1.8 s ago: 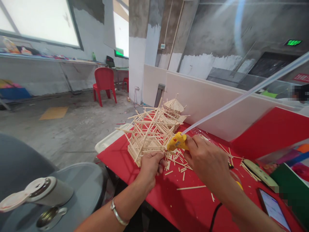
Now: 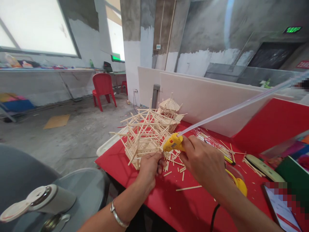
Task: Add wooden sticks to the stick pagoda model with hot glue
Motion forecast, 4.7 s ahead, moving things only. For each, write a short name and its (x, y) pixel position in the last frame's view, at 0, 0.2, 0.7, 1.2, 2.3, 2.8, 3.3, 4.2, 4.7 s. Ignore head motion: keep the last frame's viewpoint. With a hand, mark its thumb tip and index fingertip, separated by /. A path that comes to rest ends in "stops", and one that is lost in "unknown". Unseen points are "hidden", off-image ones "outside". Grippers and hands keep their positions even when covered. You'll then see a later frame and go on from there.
yellow hot glue gun: (174, 142) (174, 142) (174, 142) (175, 143) (179, 146) (181, 147) (179, 146) stops
right hand: (185, 149)/(183, 142) (185, 149)/(183, 142) (184, 148)/(183, 144) (185, 150)/(184, 142) (191, 152)/(189, 147) stops

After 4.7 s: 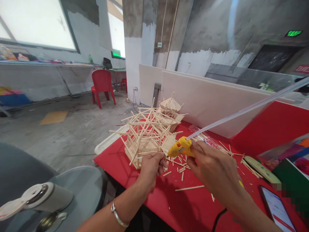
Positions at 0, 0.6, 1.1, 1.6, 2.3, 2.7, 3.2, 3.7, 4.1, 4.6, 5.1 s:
yellow hot glue gun: (182, 146) (186, 146) (193, 146) (236, 166) (218, 168) (218, 172) (217, 175) stops
short wooden stick: (164, 154) (165, 154) (165, 156) (175, 173) (184, 171) (183, 173) (174, 170) (172, 166) (171, 170) (164, 167) (165, 168)
short wooden stick: hidden hidden hidden hidden hidden hidden hidden (180, 158) (181, 167) (166, 171) (166, 171)
left hand: (164, 154)/(165, 161) (164, 154)/(164, 161) (163, 156)/(165, 159) (181, 175)/(178, 180) (182, 177)/(187, 173) (183, 176)/(184, 181) (173, 172)/(176, 176) (173, 170)/(175, 169) (174, 171)/(175, 175) (165, 167)/(165, 168) (166, 168)/(163, 168)
right hand: (193, 154)/(191, 149) (196, 154)/(194, 148) (199, 154)/(201, 148) (231, 175)/(233, 181) (217, 169)/(216, 177) (224, 172)/(222, 177) (194, 163)/(192, 162) (179, 155)/(181, 152) (182, 167)/(177, 168) (168, 173)/(165, 172) (168, 176)/(166, 169)

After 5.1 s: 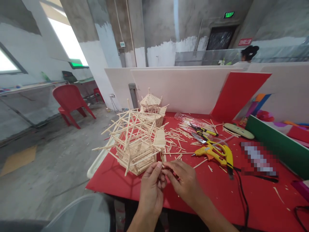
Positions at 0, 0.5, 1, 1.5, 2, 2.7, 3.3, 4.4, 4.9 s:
short wooden stick: (162, 165) (161, 167) (156, 167) (157, 169) hidden hidden (162, 165) (162, 165) (158, 157)
left hand: (163, 164)/(161, 165) (164, 167)/(164, 170) (157, 165)/(155, 166) (160, 170)/(158, 170) (163, 184)/(172, 178) (162, 183)/(172, 179) (164, 166)/(165, 169) (162, 161)/(160, 164) (160, 158)/(157, 159)
right hand: (167, 171)/(163, 165) (165, 171)/(159, 166) (170, 165)/(165, 165) (170, 167)/(164, 168) (171, 165)/(167, 173) (171, 163)/(168, 170) (167, 173)/(164, 162) (168, 170)/(171, 174) (214, 157)/(213, 152)

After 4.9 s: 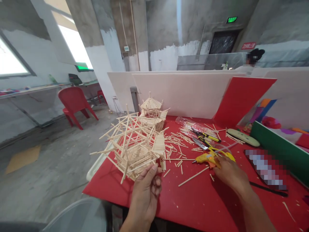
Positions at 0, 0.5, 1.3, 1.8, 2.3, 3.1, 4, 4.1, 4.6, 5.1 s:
short wooden stick: (156, 164) (151, 163) (165, 172) (171, 177) (169, 171) (157, 163) (156, 160) (156, 159) stops
left hand: (159, 166)/(155, 166) (153, 161)/(152, 168) unknown
right hand: (217, 164)/(216, 159) (215, 162)/(211, 158) (215, 155)/(215, 149) (172, 150)/(173, 146) (183, 150)/(181, 151) (163, 168)/(159, 167) (162, 162)/(165, 155) (161, 161)/(164, 154) stops

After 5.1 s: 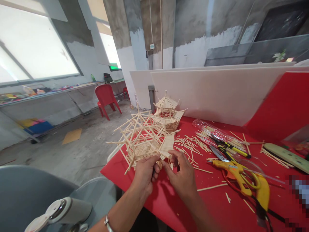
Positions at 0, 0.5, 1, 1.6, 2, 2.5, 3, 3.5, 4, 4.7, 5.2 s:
yellow hot glue gun: (231, 167) (231, 167) (231, 167) (231, 167) (231, 167) (231, 167) (231, 167) (230, 164) (229, 164) (206, 171) (199, 170)
short wooden stick: hidden hidden (167, 178) (167, 176) (166, 175) (168, 174) (174, 172) (177, 172) (178, 173) (167, 175) (159, 169)
left hand: (160, 154)/(159, 163) (158, 157)/(155, 167) (170, 179)/(170, 185) (170, 179)/(166, 178) (170, 178)/(168, 178) (170, 177)/(168, 179) (177, 174)/(175, 178) (181, 175)/(178, 178) (182, 177)/(180, 177) (170, 180)/(169, 178) (160, 170)/(160, 176)
right hand: (166, 161)/(168, 153) (174, 165)/(176, 158) (190, 171)/(188, 168) (185, 175)/(183, 176) (176, 173)/(174, 173) (189, 172)/(187, 172) (236, 175)/(233, 169) (237, 171)/(240, 169) (236, 172)/(239, 174) (202, 175)/(205, 184) (196, 170)/(201, 176)

